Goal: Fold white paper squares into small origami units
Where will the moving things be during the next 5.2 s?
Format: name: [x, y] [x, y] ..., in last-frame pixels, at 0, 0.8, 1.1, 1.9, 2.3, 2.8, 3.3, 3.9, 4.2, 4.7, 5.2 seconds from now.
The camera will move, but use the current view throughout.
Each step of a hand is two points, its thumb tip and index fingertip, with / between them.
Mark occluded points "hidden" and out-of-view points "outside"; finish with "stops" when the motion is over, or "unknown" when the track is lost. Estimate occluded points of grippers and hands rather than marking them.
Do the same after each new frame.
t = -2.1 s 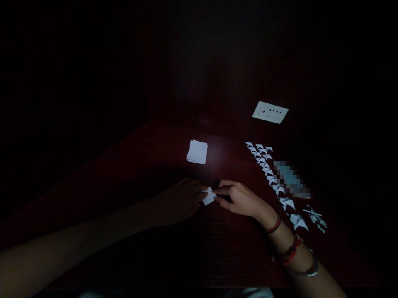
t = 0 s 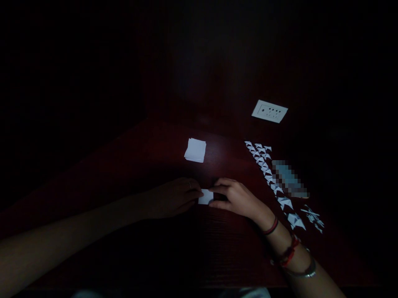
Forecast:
white paper square: [206, 197] [206, 194] [206, 194] [209, 191] [208, 192] [208, 192] [205, 192] [209, 189] [209, 192] [209, 198] [210, 198]
left hand: [195, 202]/[206, 197] [195, 202]/[207, 194] [195, 200]/[207, 196] [195, 200]/[205, 195] [194, 200]/[205, 192] [193, 200]/[205, 192] [193, 199]/[203, 192] [193, 202]/[203, 200] [197, 195]/[204, 177] [200, 195]/[205, 196] [195, 201]/[206, 197]
right hand: [211, 205]/[208, 192] [212, 202]/[208, 195] [213, 199]/[211, 197] [221, 186]/[213, 177] [215, 190]/[207, 184] [217, 187]/[213, 186] [220, 191]/[212, 193] [221, 187]/[214, 177] [219, 189]/[214, 187] [226, 194]/[214, 197] [223, 194]/[214, 196]

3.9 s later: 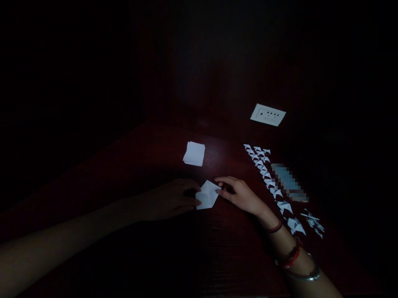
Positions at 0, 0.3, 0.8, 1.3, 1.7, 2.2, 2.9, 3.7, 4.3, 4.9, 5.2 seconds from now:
white paper square: [208, 195] [208, 197] [208, 204] [209, 204] [209, 204] [207, 203] [214, 200] [214, 199] [209, 191] stops
left hand: [192, 208]/[202, 205] [196, 200]/[203, 181] [199, 200]/[203, 201] [194, 206]/[205, 203] [196, 206]/[204, 204] [194, 207]/[202, 205] [193, 209]/[205, 206] [195, 211]/[207, 206] [198, 217]/[201, 203] [196, 213]/[202, 204] [197, 213]/[202, 204]
right hand: [220, 192]/[213, 181] [218, 193]/[213, 192] [225, 199]/[213, 202] [222, 199]/[213, 201] [232, 195]/[218, 190] [242, 193]/[230, 196] [219, 188]/[218, 190] [222, 187]/[220, 182] [220, 192]/[217, 178] [219, 193]/[221, 176] [220, 192]/[215, 175]

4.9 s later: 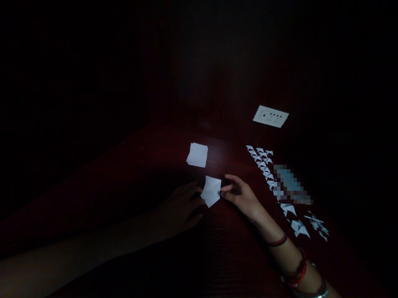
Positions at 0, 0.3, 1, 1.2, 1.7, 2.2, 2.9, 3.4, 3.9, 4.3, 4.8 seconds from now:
white paper square: [211, 191] [211, 191] [213, 194] [213, 193] [211, 194] [213, 195] [209, 201] [206, 193] stops
left hand: [200, 214]/[206, 205] [201, 214]/[205, 205] [202, 216]/[208, 205] [202, 215]/[208, 205] [202, 214]/[207, 205] [203, 213]/[212, 195] [203, 197]/[209, 195] [204, 196]/[205, 194] [201, 193]/[203, 189] stops
right hand: [223, 194]/[224, 177] [223, 193]/[219, 177] [220, 188]/[216, 181] [221, 187]/[220, 175] [218, 189]/[215, 178] [217, 193]/[213, 183] [214, 199]/[212, 195] [213, 196]/[204, 194] stops

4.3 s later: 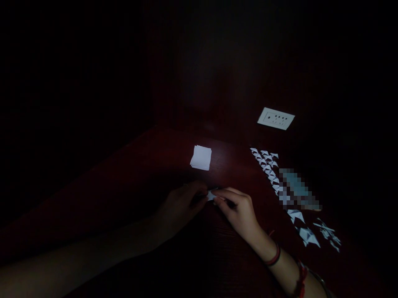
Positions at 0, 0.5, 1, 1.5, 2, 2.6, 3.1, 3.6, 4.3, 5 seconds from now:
white paper square: [211, 195] [210, 197] [210, 196] [210, 200] [211, 198] [213, 201] [212, 204] stops
left hand: [205, 197]/[208, 191] [204, 198]/[207, 192] [205, 196]/[208, 191] [205, 198]/[210, 195] [207, 199]/[210, 196] [208, 198]/[208, 198] [203, 189]/[209, 190] [206, 211]/[211, 208] [206, 216]/[214, 209] [206, 216]/[212, 209]
right hand: [218, 199]/[210, 196] [217, 199]/[209, 198] [217, 197]/[210, 195] [214, 201]/[210, 197] [217, 198]/[215, 199] [220, 194]/[217, 198] [219, 200]/[217, 194] [221, 204]/[211, 204] [224, 210]/[211, 207] [223, 212]/[215, 213]

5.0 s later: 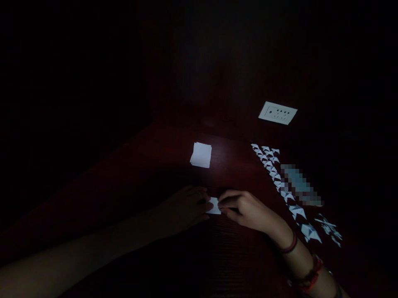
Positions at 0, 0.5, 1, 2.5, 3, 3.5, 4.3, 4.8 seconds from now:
right hand: [225, 211]/[217, 212] [226, 208]/[219, 209] [226, 209]/[218, 211] [226, 208]/[217, 208] [226, 208]/[214, 207] [226, 207]/[215, 203] [230, 211]/[218, 214] [228, 209]/[216, 206]

